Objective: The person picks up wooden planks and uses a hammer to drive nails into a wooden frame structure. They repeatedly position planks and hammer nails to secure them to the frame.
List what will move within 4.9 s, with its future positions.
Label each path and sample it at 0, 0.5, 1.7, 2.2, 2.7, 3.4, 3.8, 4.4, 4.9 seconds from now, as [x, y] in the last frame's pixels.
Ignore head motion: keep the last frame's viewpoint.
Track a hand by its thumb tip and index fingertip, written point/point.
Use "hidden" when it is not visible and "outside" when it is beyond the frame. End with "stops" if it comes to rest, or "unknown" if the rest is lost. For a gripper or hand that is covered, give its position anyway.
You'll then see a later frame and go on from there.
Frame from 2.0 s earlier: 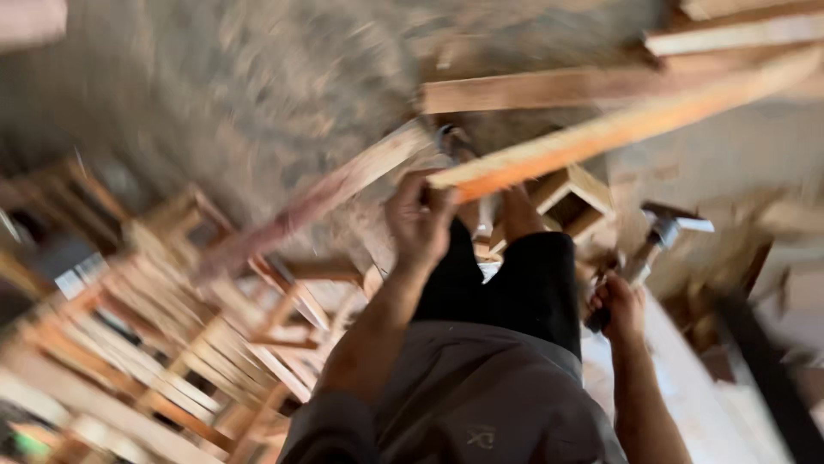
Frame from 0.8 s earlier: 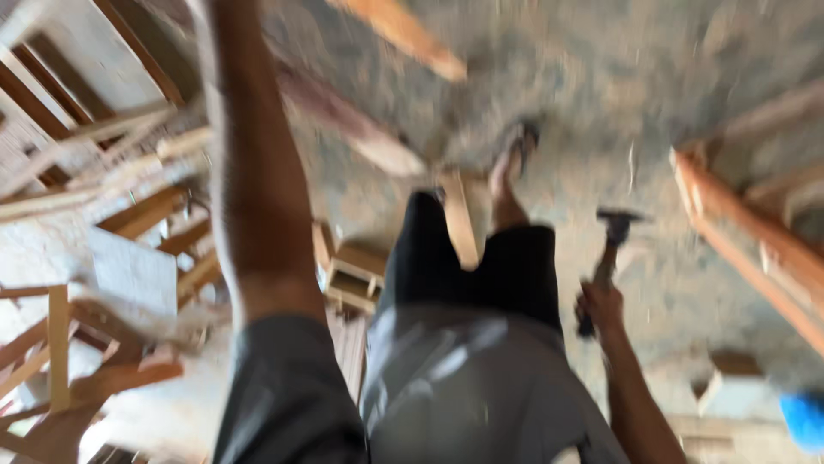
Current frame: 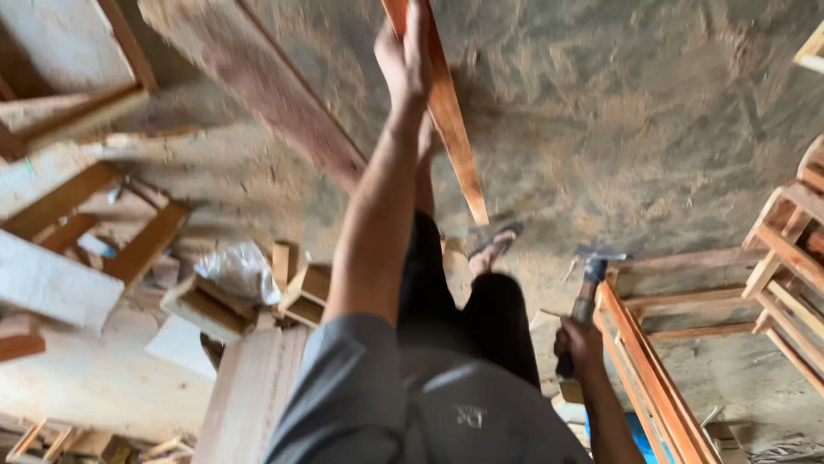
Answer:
hammer with taped handle: [583, 305] [577, 294] [563, 285] [562, 285] [557, 297] [561, 274] [555, 197] [581, 98] outside
left hand: [413, 2]/[420, 26] [417, 13]/[425, 33] [410, 12]/[415, 29] outside/[394, 29] [423, 205]/[430, 214] [443, 297]/[453, 286] unknown
right hand: [563, 312]/[567, 327] [557, 313]/[559, 322] [543, 305]/[547, 318] [543, 302]/[548, 313] [538, 311]/[543, 322] [541, 295]/[544, 302] [534, 232]/[538, 243] [552, 154]/[563, 168] [550, 71]/[560, 86]

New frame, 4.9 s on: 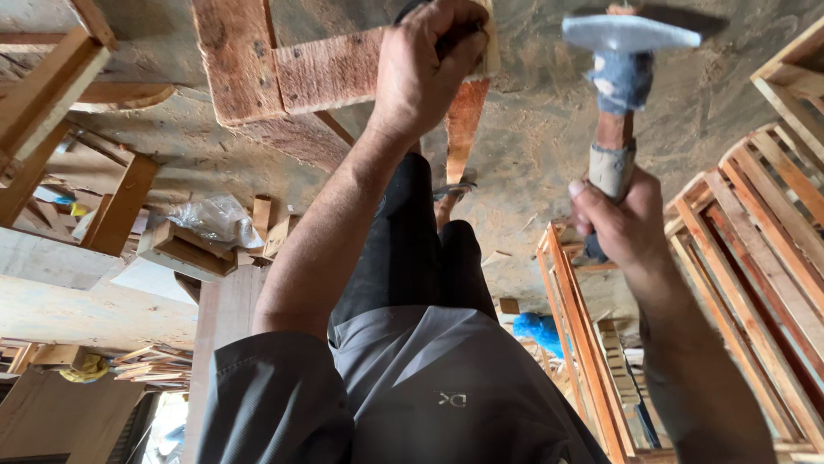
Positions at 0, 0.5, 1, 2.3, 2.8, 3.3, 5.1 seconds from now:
hammer with taped handle: [614, 129] [621, 103] [604, 77] [627, 233] [661, 211] [764, 187] [537, 263]
orange-brown wooden plank: [466, 110] [466, 110] [466, 110] hidden [443, 104] [450, 182] [413, 286]
left hand: [474, 32]/[477, 16] [477, 31]/[477, 18] [489, 39]/[482, 36] unknown
right hand: [578, 187]/[582, 196] [619, 166]/[608, 172] [634, 91]/[605, 153] [634, 251]/[607, 267] [670, 220]/[656, 246] [769, 195]/[768, 219] [485, 223]/[507, 220]

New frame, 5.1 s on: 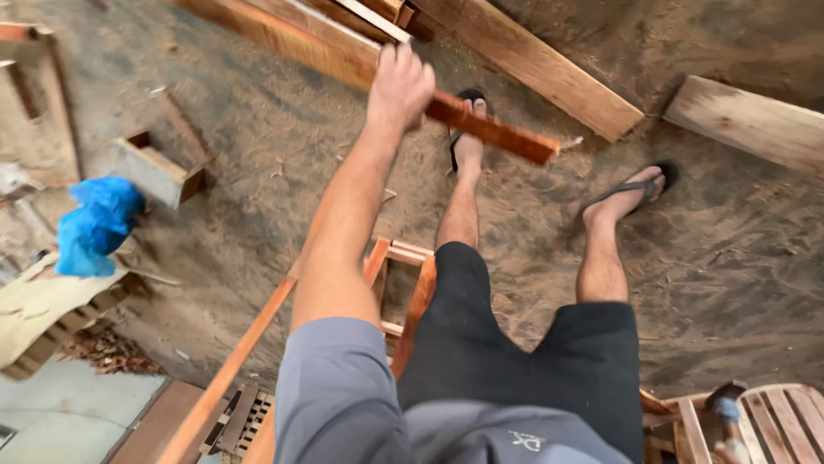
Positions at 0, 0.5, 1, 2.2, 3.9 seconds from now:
hammer with taped handle: [731, 423] [624, 331] [599, 351] [618, 376] [590, 409]
orange-brown wooden plank: [444, 110] [338, 41] hidden hidden hidden
pale wooden plank: [369, 17] [369, 17] hidden outside outside
left hand: [416, 92]/[418, 77] [357, 16]/[331, 39] unknown
right hand: [671, 304]/[666, 324] [619, 200]/[620, 210] [589, 173]/[597, 181] [596, 386]/[594, 391] [589, 410]/[578, 413]

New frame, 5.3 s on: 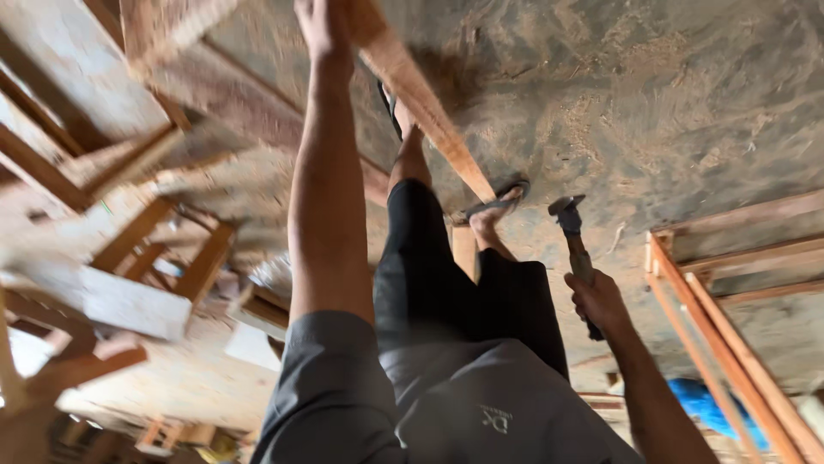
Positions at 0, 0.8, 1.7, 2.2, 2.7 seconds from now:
hammer with taped handle: [578, 258] [522, 177] [518, 201] [516, 206] [534, 208]
pale wooden plank: [415, 90] [399, 59] [406, 85] [410, 90] [397, 73]
left hand: outside [360, 7]/outside [338, 8]/[332, 22] [336, 13]/[330, 13] [366, 102]/[359, 95]
right hand: [568, 277]/[577, 287] [512, 207]/[520, 215] [508, 226]/[512, 236] [505, 230]/[511, 240] [523, 229]/[530, 241]

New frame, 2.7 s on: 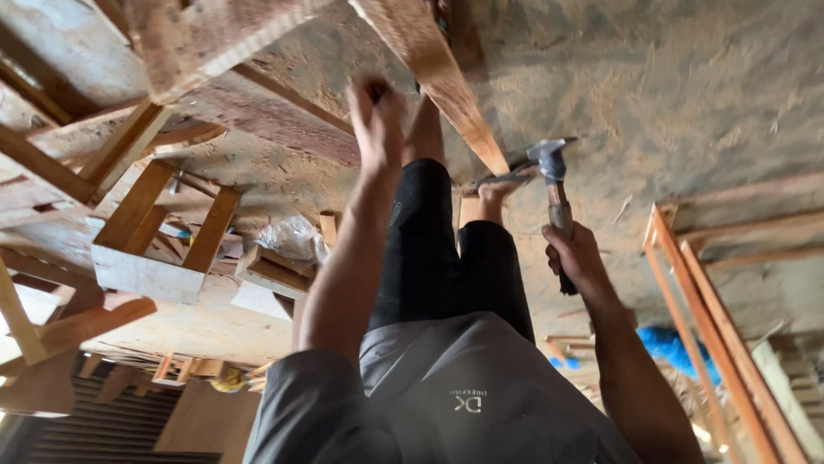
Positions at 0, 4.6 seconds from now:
hammer with taped handle: [559, 206] outside
right hand: [545, 227]/[552, 237] outside

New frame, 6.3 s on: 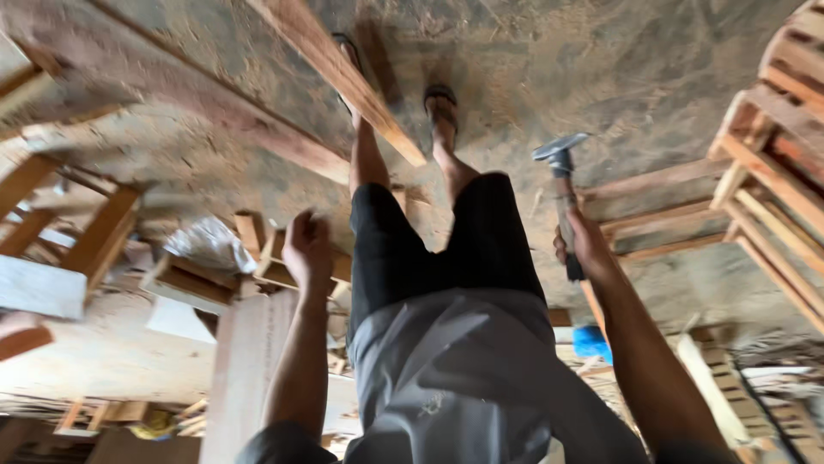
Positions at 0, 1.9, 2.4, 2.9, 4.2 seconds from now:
hammer with taped handle: [565, 200] [548, 84] [506, 116] [542, 217] outside
small metal nail: hidden hidden outside [371, 183] hidden
right hand: [573, 204]/[559, 230] [553, 98]/[535, 111] [509, 123]/[495, 141] [541, 238]/[516, 250] outside/[450, 32]

